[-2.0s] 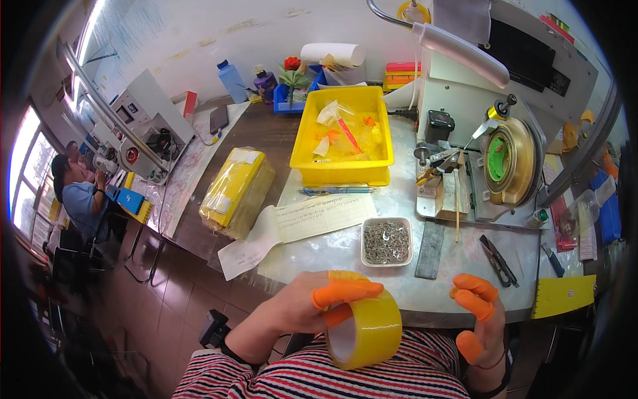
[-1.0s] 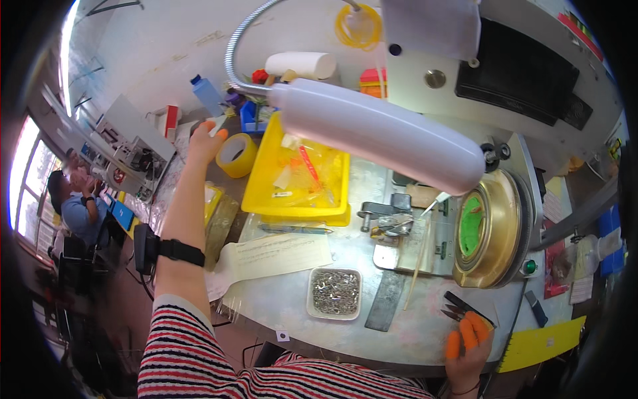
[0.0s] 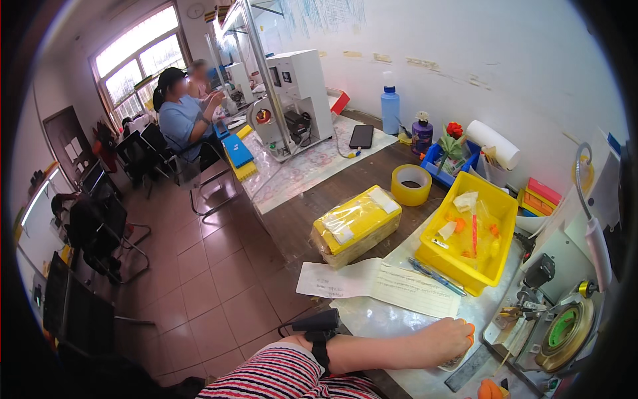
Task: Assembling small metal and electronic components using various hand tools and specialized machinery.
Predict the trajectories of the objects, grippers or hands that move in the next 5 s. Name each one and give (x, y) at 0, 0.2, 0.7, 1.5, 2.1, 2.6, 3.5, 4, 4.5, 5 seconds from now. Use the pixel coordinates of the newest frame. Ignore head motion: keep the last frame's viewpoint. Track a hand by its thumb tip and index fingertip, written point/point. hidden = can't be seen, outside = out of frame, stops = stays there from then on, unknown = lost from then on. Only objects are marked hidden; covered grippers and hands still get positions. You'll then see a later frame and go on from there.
left hand: (459, 348)/(457, 346) (458, 350)/(457, 347) (453, 348)/(457, 343) (472, 348)/(471, 343) (474, 348)/(476, 342) (455, 348)/(453, 345) (461, 350)/(467, 343) (459, 342)/(466, 333) (445, 340)/(459, 328) (449, 353)/(461, 342)
right hand: outside/(484, 385) (460, 391)/(475, 376) (466, 361)/(480, 342) (475, 354)/(484, 341) (479, 352)/(483, 341) (470, 353)/(480, 339) (471, 354)/(477, 346) (458, 354)/(464, 344) stops

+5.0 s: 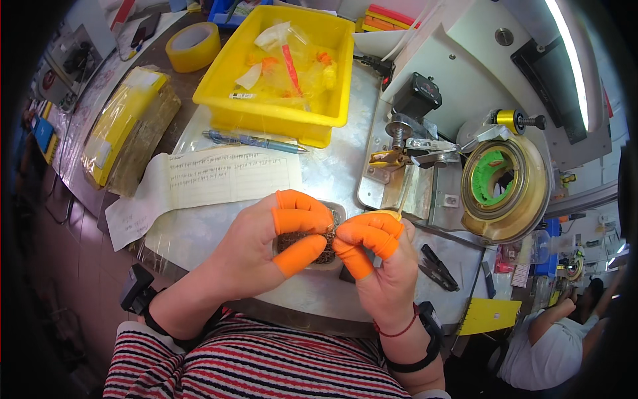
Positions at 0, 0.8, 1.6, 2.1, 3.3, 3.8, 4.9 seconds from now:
small metal ring component: (330, 235) (334, 239) (329, 225) (348, 234) hidden hidden hidden
left hand: (317, 250)/(325, 229) (311, 227)/(313, 215) (310, 233)/(322, 220) (310, 247)/(344, 241) (375, 126)/(366, 146) (429, 163)/(422, 135) (453, 249)/(451, 242)
right hand: (335, 249)/(342, 233) (335, 246)/(346, 233) (330, 246)/(340, 231) (346, 253)/(362, 243) (431, 165)/(424, 158) (441, 166)/(436, 158) (465, 235)/(454, 224)

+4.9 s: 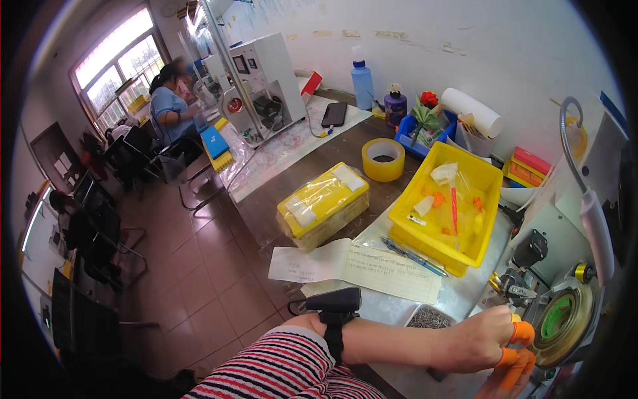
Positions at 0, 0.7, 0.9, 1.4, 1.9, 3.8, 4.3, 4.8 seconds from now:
left hand: (509, 361)/(510, 356) (509, 360)/(512, 355) (508, 355)/(515, 350) (510, 361)/(515, 355) (507, 360)/(512, 355) (516, 351)/(525, 345) (510, 353)/(511, 350) (488, 359)/(501, 358)
right hand: (524, 358)/(521, 348) (530, 357)/(525, 339) (542, 359)/(536, 331) (533, 396)/(548, 383) (534, 383)/(549, 373) unknown

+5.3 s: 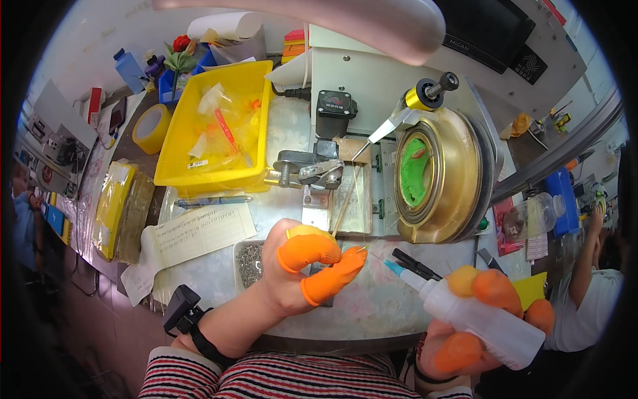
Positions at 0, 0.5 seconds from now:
right hand: (457, 362)/(555, 304) (449, 347)/(547, 293)

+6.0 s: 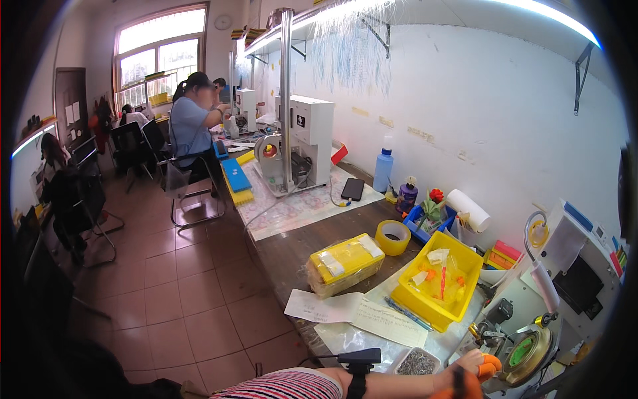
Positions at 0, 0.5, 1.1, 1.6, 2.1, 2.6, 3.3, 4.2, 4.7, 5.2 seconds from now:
black utility knife: (460, 383) (380, 378) (441, 388) (333, 371) (396, 366) (469, 347) (435, 370) outside outside (525, 389)
left hand: (488, 376)/(494, 371) (493, 382)/(497, 378) (492, 376)/(494, 374) (491, 377)/(493, 374) (491, 377)/(492, 374) (491, 376)/(493, 373) (484, 377)/(488, 374) (485, 376)/(491, 368) (473, 375)/(484, 370) (464, 385)/(480, 381)
right hand: outside/(441, 378) (399, 396)/(404, 378) outside/(456, 392) (370, 391)/(368, 373) outside (409, 368)/(411, 353) (424, 389)/(429, 363) outside unknown

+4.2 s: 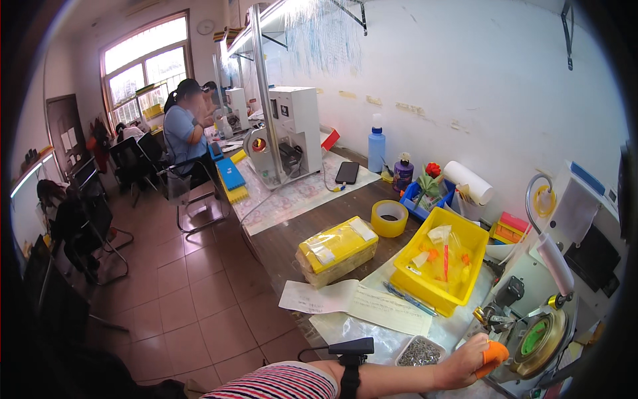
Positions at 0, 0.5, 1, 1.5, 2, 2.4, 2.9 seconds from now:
black utility knife: outside outside (534, 383) (528, 377) (529, 377) (527, 380) hidden
left hand: (493, 364)/(500, 356) (480, 364)/(491, 360) (471, 375)/(487, 371) (472, 375)/(485, 373) (471, 377)/(487, 370) (474, 378)/(492, 368) (478, 378)/(492, 373)

